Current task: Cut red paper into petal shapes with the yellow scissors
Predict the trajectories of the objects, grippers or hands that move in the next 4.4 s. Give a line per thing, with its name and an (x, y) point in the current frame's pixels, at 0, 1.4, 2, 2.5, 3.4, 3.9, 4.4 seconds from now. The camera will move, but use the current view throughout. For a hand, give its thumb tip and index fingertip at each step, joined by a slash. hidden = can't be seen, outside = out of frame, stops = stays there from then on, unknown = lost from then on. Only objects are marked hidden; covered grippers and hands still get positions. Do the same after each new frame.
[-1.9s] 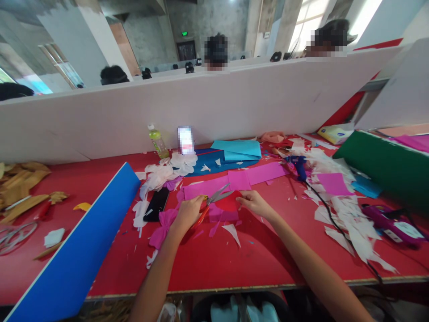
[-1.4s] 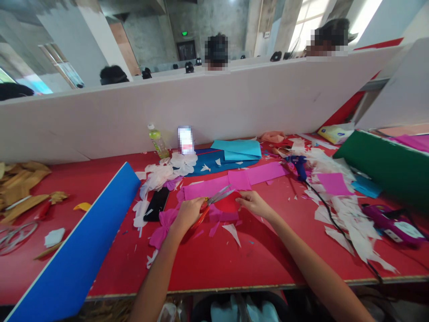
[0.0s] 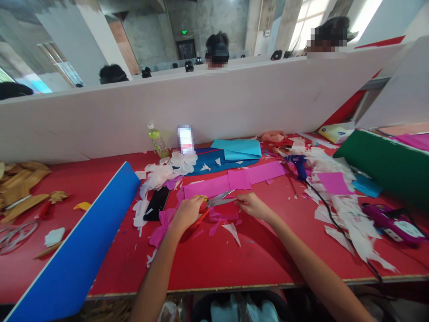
yellow and red handled scissors: (208, 204) (209, 206) (210, 207) (210, 207) (202, 199) stops
red paper petal: (228, 208) (229, 212) (230, 213) (229, 212) (227, 213) (224, 217) (222, 211)
left hand: (204, 208)/(208, 198) (204, 207)/(207, 208) (206, 208)/(205, 213) (206, 209)/(205, 214) (202, 204)/(200, 198) (221, 207)/(224, 211) (218, 202)/(221, 203)
right hand: (238, 203)/(242, 208) (240, 205)/(241, 210) (239, 205)/(248, 208) (238, 204)/(249, 207) (235, 208)/(247, 209) (231, 210)/(239, 214) (228, 204)/(229, 209)

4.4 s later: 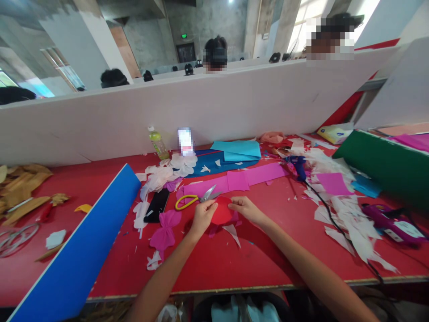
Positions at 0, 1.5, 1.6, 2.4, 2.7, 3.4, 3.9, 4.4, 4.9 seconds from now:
yellow and red handled scissors: (200, 199) (199, 205) (200, 199) (210, 202) (212, 203) (212, 204) (205, 195) (202, 199) (202, 199)
red paper petal: (222, 212) (228, 201) (228, 201) (228, 205) (228, 207) (227, 209) (225, 208) (223, 217) (221, 217)
left hand: (218, 204)/(221, 205) (200, 209)/(194, 210) (200, 206)/(195, 207) (204, 214)/(210, 202) (205, 215)/(211, 204) (206, 216)/(211, 205) (205, 204)/(201, 195) (217, 206)/(220, 200) (216, 204)/(220, 203)
right hand: (228, 206)/(229, 210) (235, 198)/(237, 203) (235, 198)/(238, 203) (235, 199)/(243, 205) (235, 200)/(244, 205) (234, 201)/(241, 206) (234, 201)/(240, 206) (229, 209)/(238, 213) (227, 210)/(231, 213)

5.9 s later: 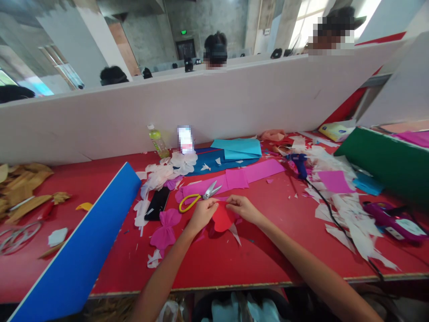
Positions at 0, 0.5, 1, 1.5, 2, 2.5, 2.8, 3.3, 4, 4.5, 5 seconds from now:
yellow and red handled scissors: (202, 197) (202, 197) (202, 197) (202, 197) (203, 199) (205, 202) (203, 193) (211, 200) stops
red paper petal: (223, 217) (222, 217) (222, 217) (222, 217) (226, 210) (229, 201) (232, 199) (232, 203) stops
left hand: (218, 204)/(222, 203) (218, 204)/(222, 204) (218, 204)/(221, 205) (214, 201)/(215, 203) (200, 205)/(196, 200) (205, 209)/(199, 202) (204, 200)/(202, 196) (208, 207)/(211, 196) (207, 208)/(212, 199) stops
right hand: (227, 205)/(227, 207) (227, 206)/(227, 207) (227, 205)/(227, 207) (227, 205)/(228, 207) (231, 199)/(233, 201) (236, 193)/(237, 195) (239, 191)/(240, 193) (239, 193)/(238, 195) stops

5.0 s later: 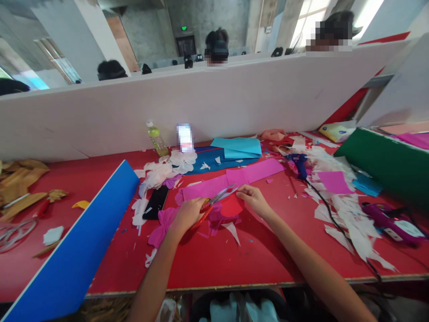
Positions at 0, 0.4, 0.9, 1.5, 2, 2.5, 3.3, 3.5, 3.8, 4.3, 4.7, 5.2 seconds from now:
yellow and red handled scissors: (210, 202) (211, 203) (210, 206) (214, 213) (214, 213) (215, 214) (216, 213) (216, 214) (216, 214) (214, 214) (198, 194) (198, 197)
red paper petal: (231, 206) (231, 207) (246, 203) (243, 208) (242, 209) (242, 209) (243, 209) (243, 209) (244, 211) (239, 203) (231, 191) (230, 191)
left hand: (206, 207)/(211, 201) (204, 208)/(210, 201) (203, 213)/(208, 203) (207, 219)/(213, 211) (207, 219)/(213, 212) (208, 219)/(212, 214) (207, 219)/(216, 210) (210, 219)/(216, 211) (214, 219)/(215, 212) (212, 219)/(212, 213) (198, 201)/(194, 194) (201, 203)/(193, 197)
right hand: (237, 193)/(238, 196) (237, 193)/(238, 196) (244, 191)/(240, 197) (237, 199)/(232, 204) (236, 200)/(231, 205) (235, 200)/(230, 205) (236, 199)/(230, 206) (236, 199)/(231, 206) (237, 202)/(233, 207) (237, 193)/(234, 198) (241, 186)/(241, 186) (242, 189)/(241, 189)

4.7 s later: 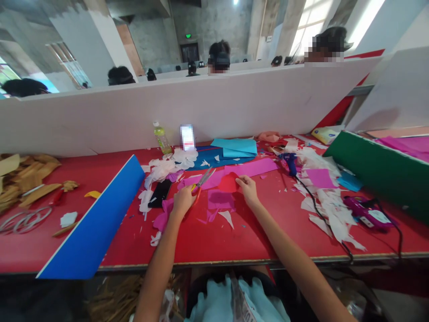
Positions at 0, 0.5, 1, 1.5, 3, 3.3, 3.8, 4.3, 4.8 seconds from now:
red paper petal: (228, 183) (227, 184) (220, 190) (218, 191) (218, 196) (218, 195) (219, 195) (216, 194) (195, 183)
left hand: (198, 192)/(195, 186) (201, 194)/(194, 189) (212, 190)/(212, 184) (211, 192)/(213, 188) (212, 194)/(211, 191) (212, 194)/(212, 191) (212, 194)/(212, 190) (210, 193)/(210, 190) (193, 185)/(191, 177)
right hand: (237, 179)/(237, 180) (237, 181)/(237, 182) (229, 186)/(228, 186) (227, 189)/(226, 188) (223, 191)/(220, 192) (223, 191)/(220, 192) (223, 191)/(219, 191) (224, 191)/(222, 193) (229, 186)/(230, 187)

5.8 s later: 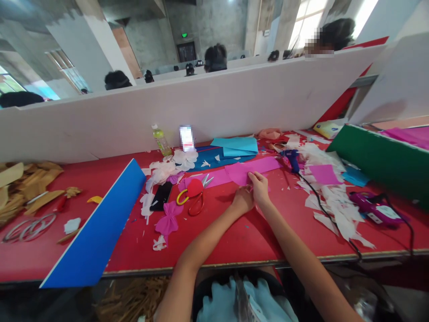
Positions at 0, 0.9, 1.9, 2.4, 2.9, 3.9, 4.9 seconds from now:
pink paper petal: (240, 176) (227, 193) (223, 199) (221, 200) (225, 208) stops
small pink paper rectangle: (244, 195) (260, 185) stops
white triangular paper scrap: (245, 211) (264, 200) stops
left hand: (256, 197)/(259, 193) (217, 190)/(222, 190) (220, 198)/(222, 197) (212, 191)/(217, 191) (218, 202)/(219, 202) stops
right hand: (250, 173)/(253, 180) (232, 185)/(227, 189) (231, 194)/(223, 192) (227, 194)/(227, 198) (230, 198)/(228, 198) (225, 199)/(223, 199) (225, 199)/(223, 200)

